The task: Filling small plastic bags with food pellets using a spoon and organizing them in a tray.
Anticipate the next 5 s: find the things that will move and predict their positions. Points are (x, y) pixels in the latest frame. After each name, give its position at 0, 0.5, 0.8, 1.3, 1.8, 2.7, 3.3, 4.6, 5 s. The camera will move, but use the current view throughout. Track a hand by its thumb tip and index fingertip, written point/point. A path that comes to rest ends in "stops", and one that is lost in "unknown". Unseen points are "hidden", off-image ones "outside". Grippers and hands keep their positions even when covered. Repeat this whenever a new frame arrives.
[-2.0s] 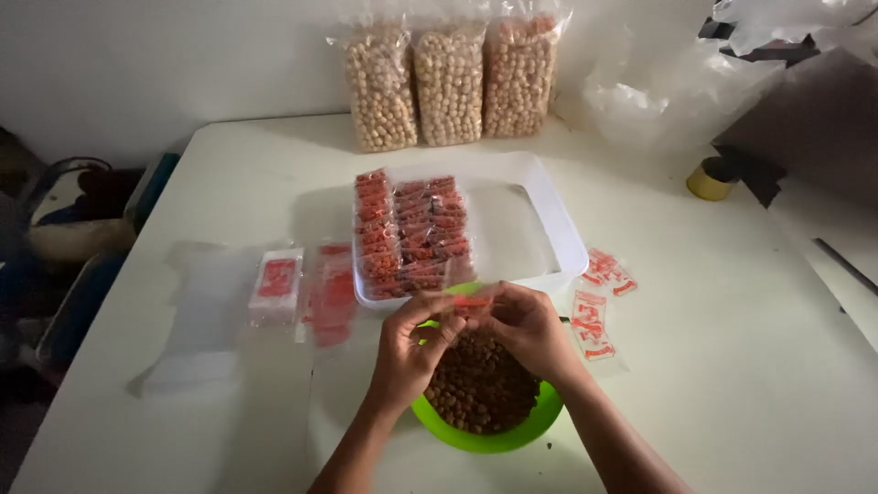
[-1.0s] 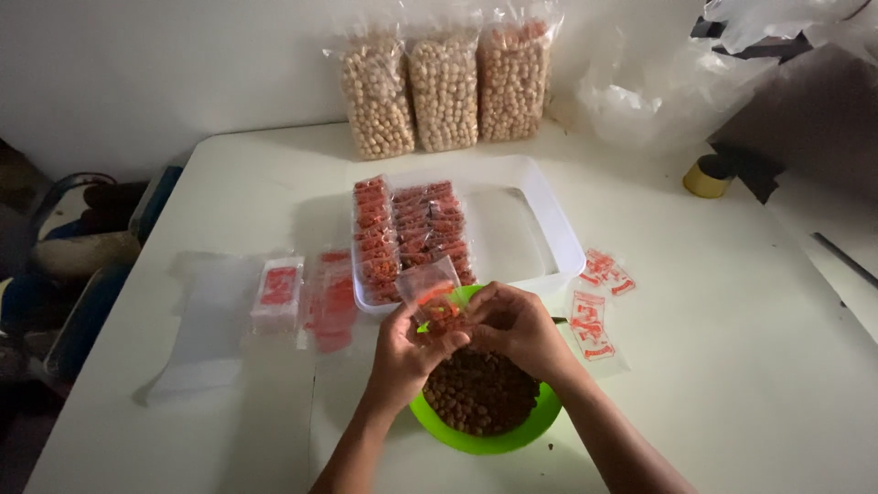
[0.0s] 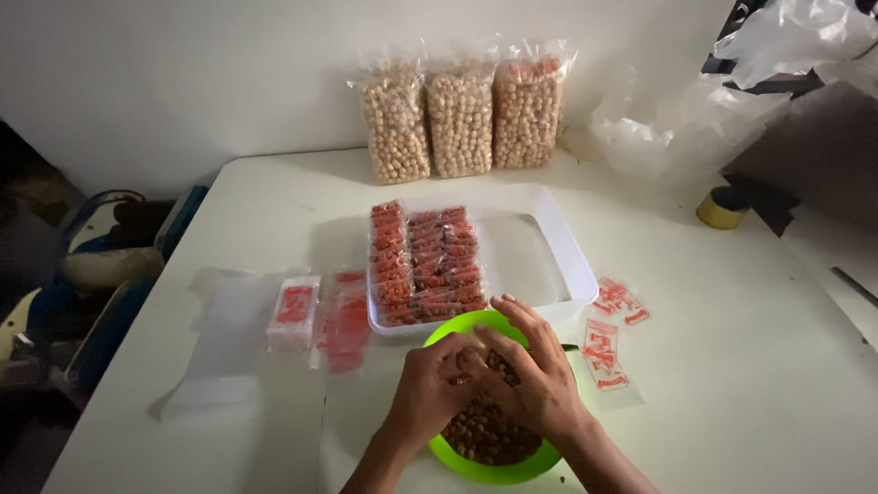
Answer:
small clear plastic bag with red print: (460, 366) (465, 368) (469, 366) (473, 356) (484, 328) (472, 363) (459, 351) (428, 322) (433, 322)
metal spoon: (569, 347) (569, 347) (569, 347) (569, 347) (569, 347) (569, 347) (569, 347) (504, 326) (507, 338)
left hand: (491, 375)/(488, 353) (484, 367)/(483, 360) (484, 371)/(480, 367) (478, 363)/(476, 345) (452, 365)/(438, 295) (498, 390)/(487, 326) (484, 359)/(481, 341) (444, 332)/(431, 305) (460, 345)/(439, 307)
right hand: (473, 361)/(478, 331) (491, 392)/(490, 387) (470, 395)/(478, 385) (470, 399)/(471, 366) (504, 340)/(501, 353) (488, 366)/(489, 373) (528, 320)/(534, 322) (543, 309)/(543, 308) (531, 309)/(527, 310)

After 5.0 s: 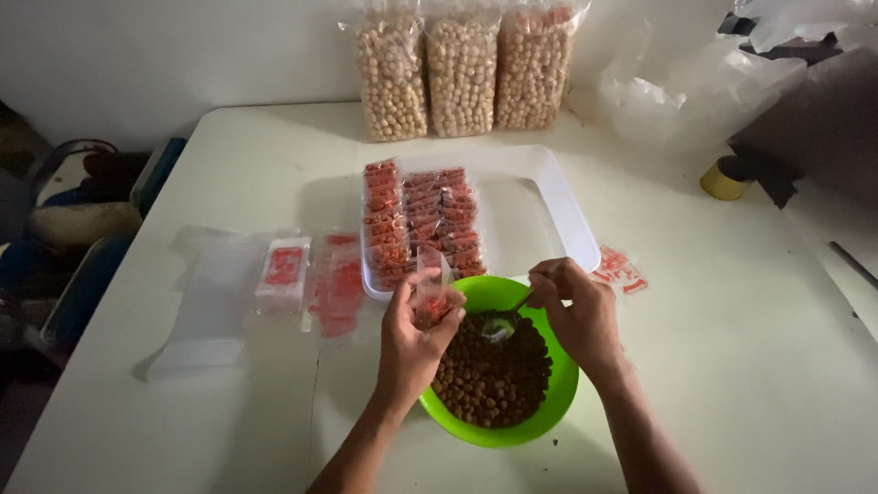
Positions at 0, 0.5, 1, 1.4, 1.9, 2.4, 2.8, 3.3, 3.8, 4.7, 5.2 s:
small clear plastic bag with red print: (431, 288) (429, 288) (430, 289) (430, 288) (432, 292) (436, 299) (437, 299) (438, 299) (440, 299) (457, 317) (439, 296)
metal spoon: (519, 307) (518, 304) (516, 307) (524, 301) (533, 294) (532, 295) (522, 303) (522, 304) (518, 312) (554, 277) (533, 236)
left hand: (458, 312)/(437, 273) (453, 311)/(443, 279) (455, 313)/(439, 275) (454, 312)/(437, 275) (458, 318)/(443, 277) (459, 318)/(447, 279) (459, 316)/(448, 278) (460, 316)/(447, 279) (460, 317)/(447, 280) (475, 321)/(464, 311) (459, 313)/(458, 299)
right hand: (532, 277)/(529, 278) (521, 289)/(530, 294) (498, 322)/(507, 316) (514, 311)/(520, 302) (518, 304)/(527, 289) (525, 299)/(525, 290) (511, 312)/(514, 310) (511, 313)/(519, 304) (500, 328)/(511, 320) (545, 275)/(565, 255) (523, 236)/(526, 216)

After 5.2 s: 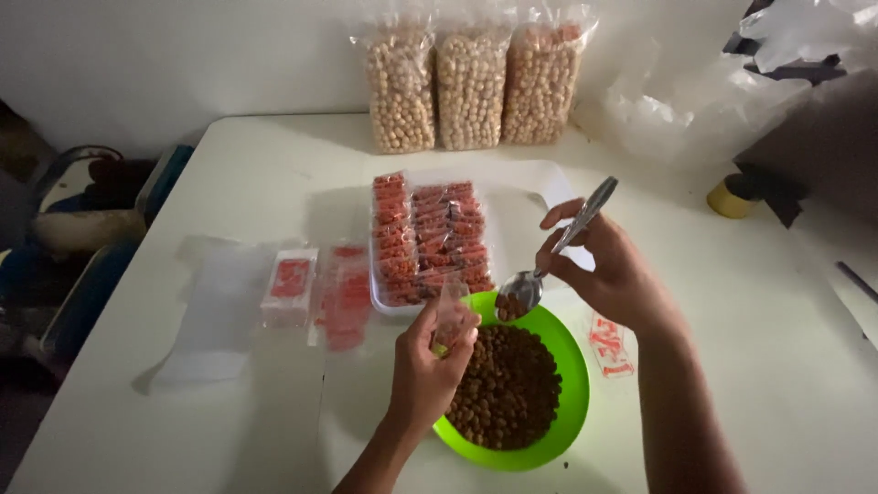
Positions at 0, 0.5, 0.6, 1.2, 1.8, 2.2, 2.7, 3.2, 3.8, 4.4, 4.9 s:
small clear plastic bag with red print: (453, 313) (455, 311) (455, 312) (461, 326) (477, 339) (449, 316) (444, 311) (439, 314) (452, 319) (472, 343) (416, 292)
metal spoon: (551, 255) (553, 247) (556, 246) (563, 243) (562, 255) (574, 246) (513, 305) (514, 308) (550, 284) (568, 305) (570, 287)
left hand: (473, 330)/(472, 316) (476, 325)/(475, 310) (477, 329)/(476, 311) (486, 338)/(480, 318) (494, 352)/(490, 331) (467, 325)/(463, 310) (465, 323)/(459, 303) (460, 323)/(456, 304) (476, 331)/(470, 319) (486, 344)/(481, 328) (444, 300)/(445, 289)
right hand: (541, 255)/(544, 234) (539, 253)/(541, 223) (546, 253)/(545, 223) (553, 246)/(555, 215) (543, 265)/(559, 252) (566, 251)/(559, 256) (523, 306)/(518, 307) (513, 317)/(515, 315) (537, 287)/(553, 285) (554, 318)/(549, 311) (569, 288)/(561, 286)

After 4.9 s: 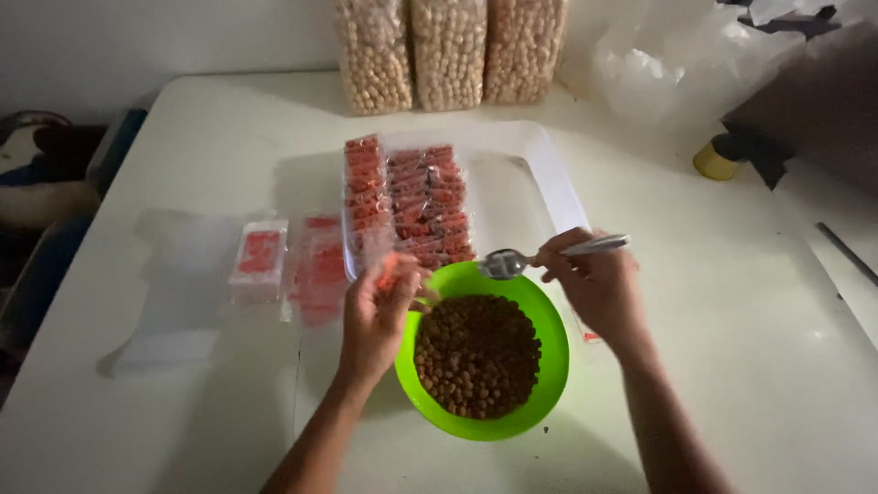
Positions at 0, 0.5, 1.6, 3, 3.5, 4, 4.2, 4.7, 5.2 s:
small clear plastic bag with red print: (387, 266) (367, 276) (405, 295) (441, 309) (443, 314) (444, 308) (417, 279) (401, 280) (408, 279)
metal spoon: (549, 255) (521, 279) (525, 291) (538, 306) (556, 305) (536, 311) (575, 275) (527, 281) (523, 289)
left hand: (417, 274)/(418, 262) (403, 291)/(372, 252) (424, 311)/(415, 290) (423, 309)/(423, 292) (428, 311)/(429, 293) (438, 321)/(433, 300) (425, 307)/(416, 298) (419, 304)/(414, 282) (420, 305)/(418, 284)
right hand: (548, 257)/(540, 254) (529, 280)/(525, 284) (524, 286)/(517, 288) (547, 303)/(549, 305) (560, 298)/(568, 302) (568, 307)/(567, 337) (587, 273)/(605, 280) (532, 279)/(541, 278) (530, 282)/(536, 286)

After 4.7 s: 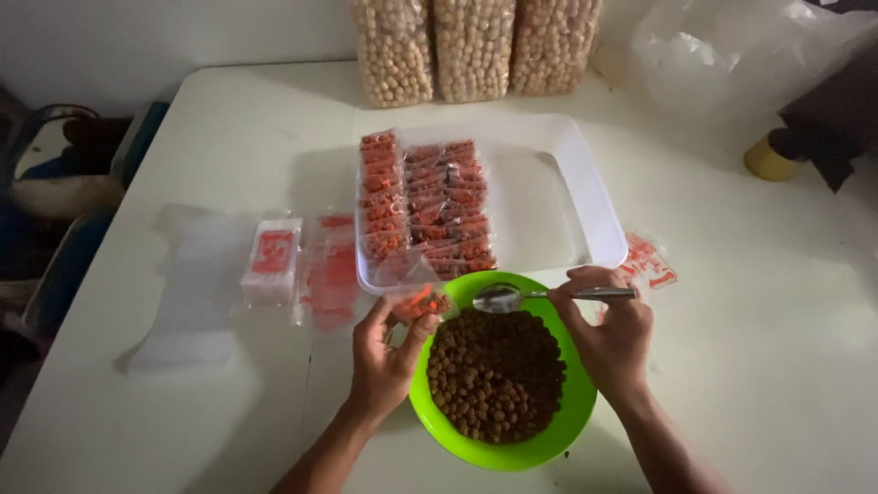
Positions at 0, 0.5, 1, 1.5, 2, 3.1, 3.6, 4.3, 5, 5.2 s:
small clear plastic bag with red print: (414, 291) (421, 290) (421, 287) (425, 287) (426, 290) (428, 290) (428, 290) (431, 296) (463, 316) (454, 315)
metal spoon: (551, 294) (546, 302) (517, 316) (536, 315) (535, 326) (525, 317) (521, 318) (543, 312) (557, 270) (545, 269)
left hand: (432, 319)/(428, 292) (433, 318)/(432, 294) (433, 317)/(433, 296) (435, 320)/(432, 304) (438, 321)/(435, 303) (436, 321)/(433, 305) (437, 321)/(436, 306) (444, 322)/(432, 301) (448, 341)/(449, 310) (452, 339)/(449, 310)
right hand: (557, 292)/(567, 291) (554, 294)/(561, 301) (542, 326)/(521, 330) (527, 318)/(525, 324) (536, 324)/(528, 314) (533, 312)/(538, 315) (530, 311)/(537, 312) (563, 292)/(569, 293) (583, 245)/(601, 242) (573, 247)/(585, 239)

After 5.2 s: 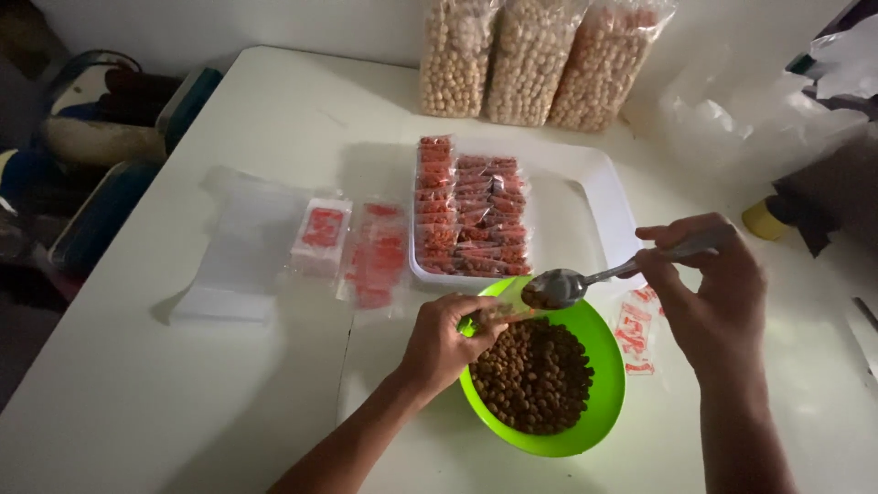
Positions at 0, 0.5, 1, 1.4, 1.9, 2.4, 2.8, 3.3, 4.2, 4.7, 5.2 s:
small clear plastic bag with red print: (508, 306) (501, 307) (491, 299) (492, 289) (486, 286) (488, 286) (486, 286) (485, 286) (507, 303) (501, 287) (500, 287)
metal spoon: (617, 270) (601, 268) (680, 249) (583, 312) (564, 323) (562, 327) (560, 325) (560, 326) (639, 263) (677, 300) (568, 315)
left hand: (504, 328)/(502, 301) (503, 327)/(503, 299) (501, 322)/(500, 304) (500, 316)/(492, 320) (495, 309)/(492, 303) (497, 311)/(493, 297) (494, 311)/(494, 297) (494, 311)/(493, 298) (505, 322)/(501, 308) (507, 316)/(502, 306) (505, 313)/(502, 300)
right hand: (645, 255)/(660, 249) (623, 258)/(616, 262) (719, 248)/(752, 253) (600, 289)/(602, 287) (577, 310)/(579, 305) (574, 314)/(572, 312) (571, 313)/(575, 312) (574, 312)/(574, 290) (662, 242)/(705, 236) (710, 288)/(684, 291) (571, 310)/(573, 308)

